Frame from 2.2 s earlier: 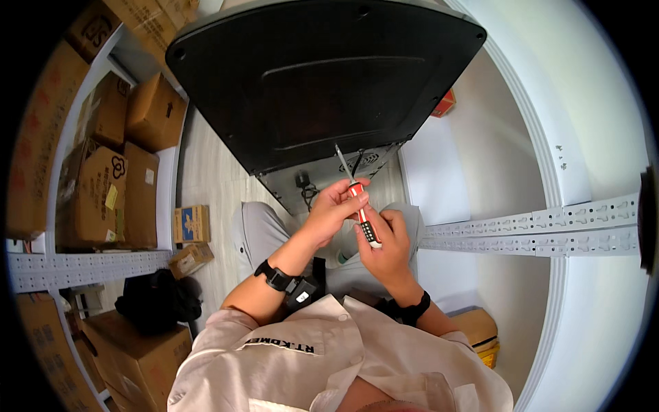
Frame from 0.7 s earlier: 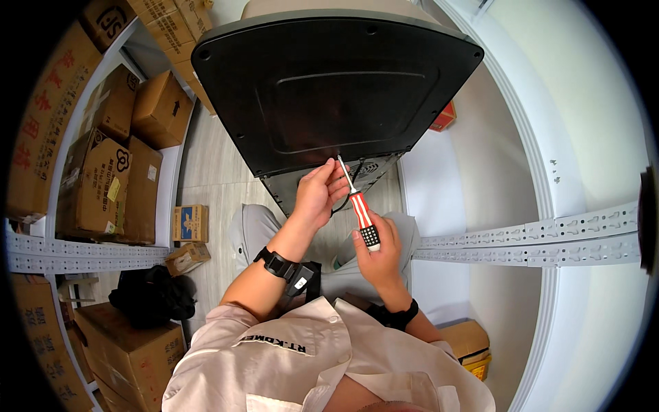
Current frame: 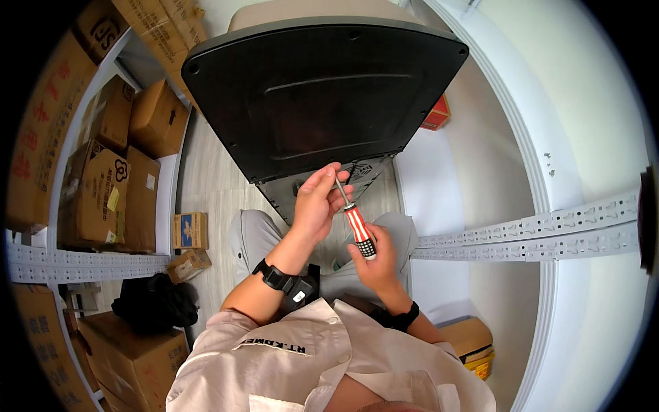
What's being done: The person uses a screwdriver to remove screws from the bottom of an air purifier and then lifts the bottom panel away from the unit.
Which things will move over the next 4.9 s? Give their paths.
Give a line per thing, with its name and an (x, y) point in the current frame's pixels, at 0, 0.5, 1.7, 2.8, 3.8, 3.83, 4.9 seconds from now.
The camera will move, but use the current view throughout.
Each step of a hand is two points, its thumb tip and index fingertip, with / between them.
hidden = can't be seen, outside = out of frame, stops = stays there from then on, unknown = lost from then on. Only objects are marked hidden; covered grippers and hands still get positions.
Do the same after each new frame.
small metal screw: (336, 173) (364, 215) (403, 237) (550, 175) hidden hidden hidden
left hand: (329, 169)/(337, 166) (354, 205)/(362, 204) (400, 233)/(394, 239) (494, 220)/(495, 217) (446, 213)/(447, 209) (442, 214)/(443, 210) (239, 123)/(191, 87)
right hand: (351, 247)/(368, 224) (364, 233)/(368, 214) (412, 235)/(410, 232) (545, 187)/(548, 185) (483, 207)/(501, 193) (475, 207)/(491, 193) (317, 151)/(319, 97)

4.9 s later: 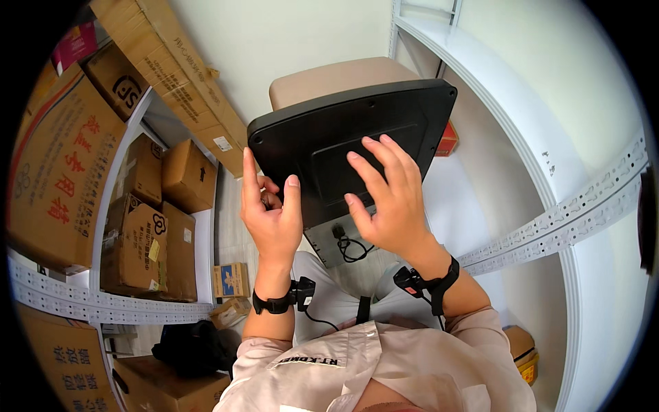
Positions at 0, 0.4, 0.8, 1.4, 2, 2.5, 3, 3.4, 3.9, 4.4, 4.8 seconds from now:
black plastic cover panel: (345, 149) (348, 150) (345, 153) (348, 150) (349, 154) (349, 157) (349, 165) (355, 168) (361, 172) (377, 206) (393, 243)
left hand: (292, 180)/(247, 151) (285, 170)/(255, 129) (279, 170)/(257, 133) (287, 157)/(266, 130) (285, 167)/(266, 131) (290, 167)/(268, 133) (286, 171)/(266, 144) (290, 176)/(266, 154) (294, 179)/(277, 168) (308, 235)/(303, 228) (323, 265)/(324, 264)
right hand: (357, 196)/(355, 156) (315, 167)/(306, 117) (318, 158)/(306, 120) (315, 146)/(305, 118) (319, 152)/(312, 121) (321, 155)/(316, 124) (365, 127)/(381, 109) (427, 123)/(438, 102) (432, 136)/(452, 121) (462, 192)/(478, 185) (473, 234)/(486, 233)

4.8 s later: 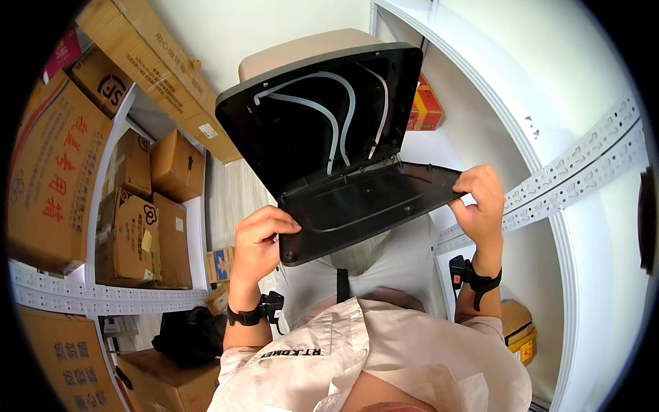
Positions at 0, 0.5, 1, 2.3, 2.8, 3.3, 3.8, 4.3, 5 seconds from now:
stars-and-stripes screwdriver: hidden hidden hidden hidden (424, 284) (345, 272) (378, 207) (375, 180) (430, 107)
black plastic cover panel: (369, 207) (395, 238) (421, 256) (586, 269) stops
left hand: (297, 231)/(296, 229) (320, 256)/(328, 250) (339, 280)/(348, 285) (512, 261)/(524, 243) (442, 256)/(451, 230) (355, 230)/(354, 214) (371, 215)/(362, 185) (377, 193)/(365, 165) (358, 79)/(354, 51)
right hand: (451, 194)/(463, 191) (465, 239)/(479, 237) (503, 268)/(508, 278) (570, 328)/(580, 320) (444, 255)/(456, 233) (331, 290)/(318, 263) (377, 238)/(380, 216) (381, 223)/(388, 191) (428, 144)/(439, 116)

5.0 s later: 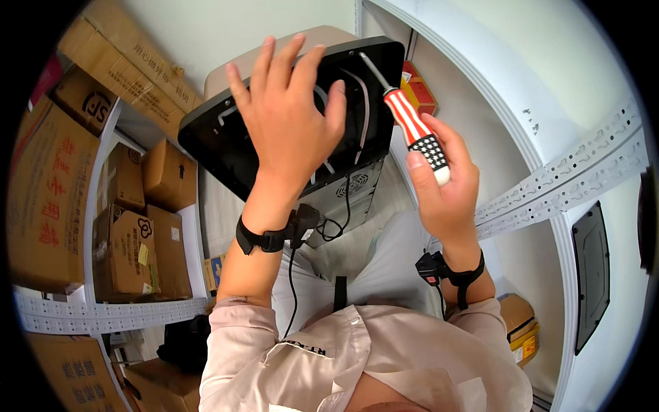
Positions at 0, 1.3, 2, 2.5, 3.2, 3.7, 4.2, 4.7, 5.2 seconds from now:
stars-and-stripes screwdriver: (408, 118) (411, 100) (416, 92) (410, 85) (393, 86) (394, 96) (396, 97) (396, 86) (385, 94)
left hand: (330, 85)/(323, 53) (377, 97)/(321, 53) (379, 100)/(322, 52) (362, 101)/(341, 82) (385, 87)/(413, 107) (382, 86)/(416, 102) (389, 85)/(421, 106) (398, 89)/(422, 104) (395, 82)/(423, 102)
right hand: (412, 155)/(425, 121) (410, 148)/(418, 119) (423, 122)/(422, 107) (405, 129)/(419, 102) (413, 138)/(404, 108) (409, 139)/(429, 111) (413, 134)/(433, 104) (421, 136)/(407, 115) (405, 140)/(424, 104)

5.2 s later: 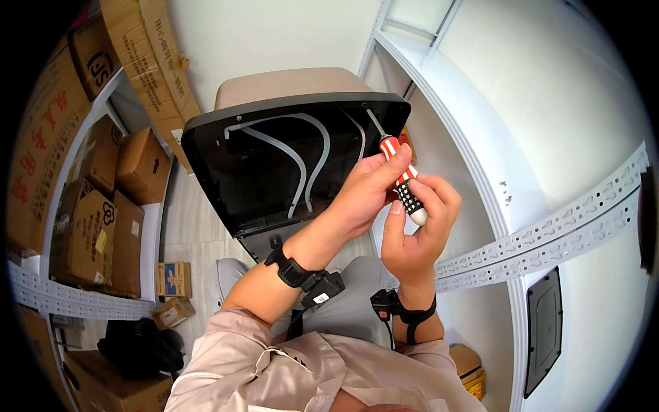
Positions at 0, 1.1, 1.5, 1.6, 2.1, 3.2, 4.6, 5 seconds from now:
stars-and-stripes screwdriver: (397, 165) (408, 164) (404, 166) (406, 165) (394, 187) (360, 205) (406, 207) (418, 209)
left hand: (399, 147)/(417, 169) (399, 162)/(411, 152) (393, 139)/(398, 150) (396, 143)/(400, 153) (380, 162)/(386, 169) (348, 163)/(352, 171) (344, 142)/(356, 142) (353, 142)/(365, 146)
right hand: (396, 202)/(422, 175) (413, 191)/(437, 175) (404, 195)/(419, 179) (405, 198)/(420, 178) (397, 214)/(411, 191) (371, 232)/(367, 222) (422, 232)/(414, 217) (434, 234)/(428, 218)

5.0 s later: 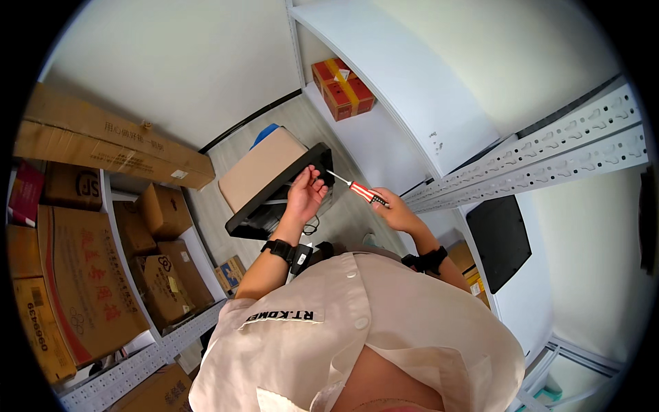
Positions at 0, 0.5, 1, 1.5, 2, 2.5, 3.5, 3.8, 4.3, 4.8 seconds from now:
stars-and-stripes screwdriver: (360, 191) (388, 197) (392, 194) (360, 184) (373, 187) (435, 196) (453, 195) (448, 194) (400, 191) (327, 216)
left hand: (305, 169)/(313, 169) (357, 187)/(360, 190) (372, 201)/(368, 198) (342, 191)/(342, 188) (349, 195)/(349, 201) (415, 165)/(414, 163) (427, 149)/(424, 142) (424, 151)/(419, 143) (333, 180)/(332, 180) (250, 221)/(254, 214)
right hand: (373, 204)/(370, 192) (399, 214)/(396, 202) (405, 215)/(401, 198) (378, 204)/(371, 187) (387, 208)/(383, 191) (448, 215)/(444, 197) (465, 214)/(461, 196) (462, 212)/(457, 193) (422, 202)/(410, 187) (348, 226)/(338, 215)

